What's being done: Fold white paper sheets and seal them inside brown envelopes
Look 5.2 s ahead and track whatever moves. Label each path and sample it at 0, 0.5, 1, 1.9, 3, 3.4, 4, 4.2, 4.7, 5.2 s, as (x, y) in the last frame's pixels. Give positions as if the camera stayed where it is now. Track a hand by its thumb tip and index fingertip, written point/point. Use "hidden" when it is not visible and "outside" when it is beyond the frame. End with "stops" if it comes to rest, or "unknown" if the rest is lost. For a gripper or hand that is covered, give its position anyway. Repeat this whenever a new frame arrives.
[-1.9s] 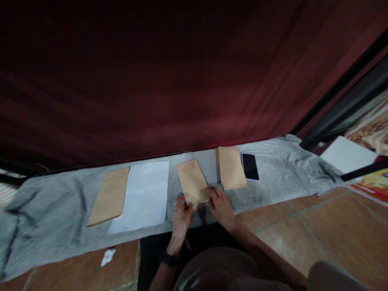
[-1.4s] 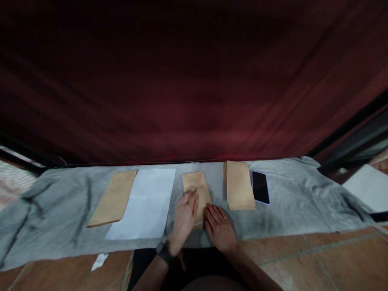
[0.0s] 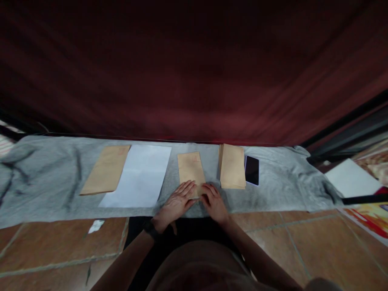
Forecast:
left hand: (195, 201)/(198, 187) (191, 199)/(195, 190) (183, 202)/(195, 194) (191, 200)/(197, 193) (200, 180)/(203, 170) (197, 204)/(200, 191) (189, 200)/(196, 194) (187, 204)/(196, 197) (189, 210)/(193, 196) (193, 211)/(192, 194)
right hand: (203, 197)/(200, 188) (203, 196)/(200, 192) (203, 197)/(199, 193) (203, 203)/(198, 193) (203, 205)/(198, 195) (204, 204)/(199, 198) (205, 195)/(201, 194) (205, 194)/(200, 193) (198, 210)/(194, 197) (207, 205)/(204, 193)

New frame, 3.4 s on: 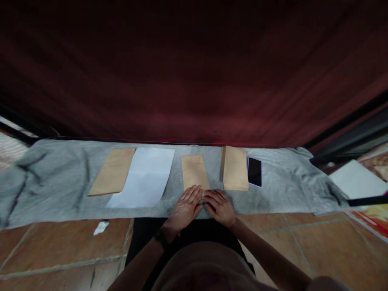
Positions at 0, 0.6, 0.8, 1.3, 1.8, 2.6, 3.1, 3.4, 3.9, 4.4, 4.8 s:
left hand: (201, 205)/(203, 192) (193, 201)/(199, 196) (190, 205)/(199, 198) (193, 211)/(197, 197) (196, 212)/(196, 195) (195, 214)/(193, 197) (196, 215)/(194, 198) (194, 215)/(195, 198) (194, 213)/(195, 197) stops
right hand: (207, 205)/(202, 199) (208, 196)/(204, 195) (208, 195)/(203, 194) (201, 211)/(197, 198) (210, 206)/(207, 194) (202, 211)/(200, 198) (200, 211)/(196, 199) (205, 208)/(201, 197) (206, 206)/(202, 195) (195, 192)/(192, 180) (191, 175)/(191, 164)

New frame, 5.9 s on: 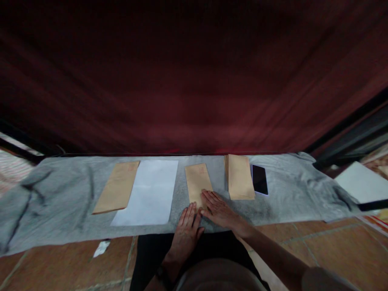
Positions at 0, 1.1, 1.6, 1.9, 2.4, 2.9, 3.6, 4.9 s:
left hand: (201, 227)/(201, 211) (200, 226)/(201, 210) (200, 226)/(200, 212) (198, 225)/(201, 209) (201, 226)/(202, 209) (214, 224)/(214, 205) (204, 227)/(203, 207) (198, 208)/(193, 197)
right hand: (202, 212)/(201, 196) (188, 192)/(187, 181) (192, 215)/(191, 200) (198, 225)/(198, 204) (212, 221)/(211, 203) (215, 219)/(212, 203) (214, 220)/(212, 203) (213, 212)/(208, 208)

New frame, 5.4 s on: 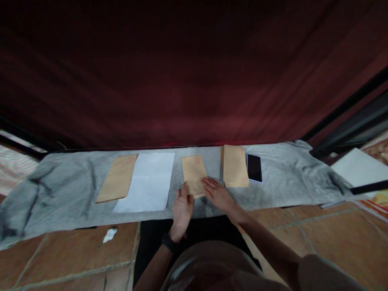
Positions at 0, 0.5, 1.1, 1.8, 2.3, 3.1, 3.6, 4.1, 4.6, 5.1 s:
brown envelope: (195, 176) (195, 177) (195, 177) (195, 177) (195, 177) (195, 177) (195, 177) (195, 176) (204, 171) (202, 176)
left hand: (189, 196)/(186, 184) (210, 210)/(210, 194) (212, 211)/(210, 193) (210, 212)/(209, 199) (202, 211)/(200, 195) (193, 205)/(192, 197) (190, 200)/(191, 190) unknown
right hand: (205, 192)/(200, 185) (193, 171)/(190, 163) (192, 177)/(188, 168) (197, 194)/(189, 194) (204, 211)/(199, 197) (209, 206)/(205, 195) (209, 202)/(206, 197) (206, 200)/(205, 194) (207, 187)/(205, 190) (205, 198)/(202, 201)

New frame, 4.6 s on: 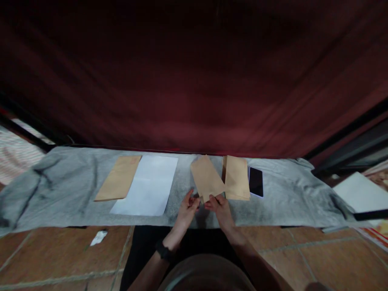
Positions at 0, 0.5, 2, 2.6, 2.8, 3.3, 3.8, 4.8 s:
brown envelope: (207, 179) (203, 184) (200, 183) stops
left hand: (200, 198)/(195, 190) (196, 206)/(192, 194) (202, 222)/(205, 207) (202, 222)/(205, 206) (203, 222)/(205, 207) (202, 219)/(204, 208) (201, 218)/(204, 206) (202, 176)/(202, 166)
right hand: (209, 195)/(206, 199) (206, 207)/(202, 210) (197, 178)/(202, 169) (198, 180)/(203, 171) (199, 188)/(203, 177) (203, 208)/(203, 193) (206, 220)/(203, 203) (206, 217)/(202, 204)

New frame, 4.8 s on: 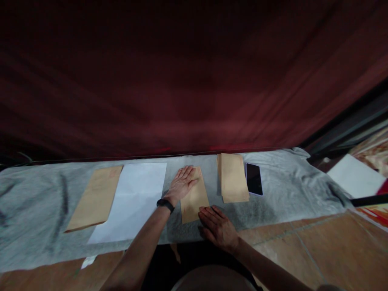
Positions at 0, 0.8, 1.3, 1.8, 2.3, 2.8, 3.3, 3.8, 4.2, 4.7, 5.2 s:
left hand: (196, 181)/(195, 170) (201, 194)/(203, 182) (202, 210)/(208, 197) (204, 223)/(206, 204) (202, 239)/(204, 215) (197, 242)/(199, 220) (192, 244)/(194, 223) (188, 239)/(191, 222) (187, 238)/(192, 222) stops
right hand: (204, 230)/(198, 215) (204, 229)/(198, 216) (204, 229)/(199, 216) (205, 231)/(200, 220) (208, 229)/(200, 222) (199, 235)/(195, 217) (210, 231)/(206, 215) (196, 232)/(192, 215) (193, 209)/(192, 195) (193, 184)/(197, 172) (194, 189)/(199, 177)

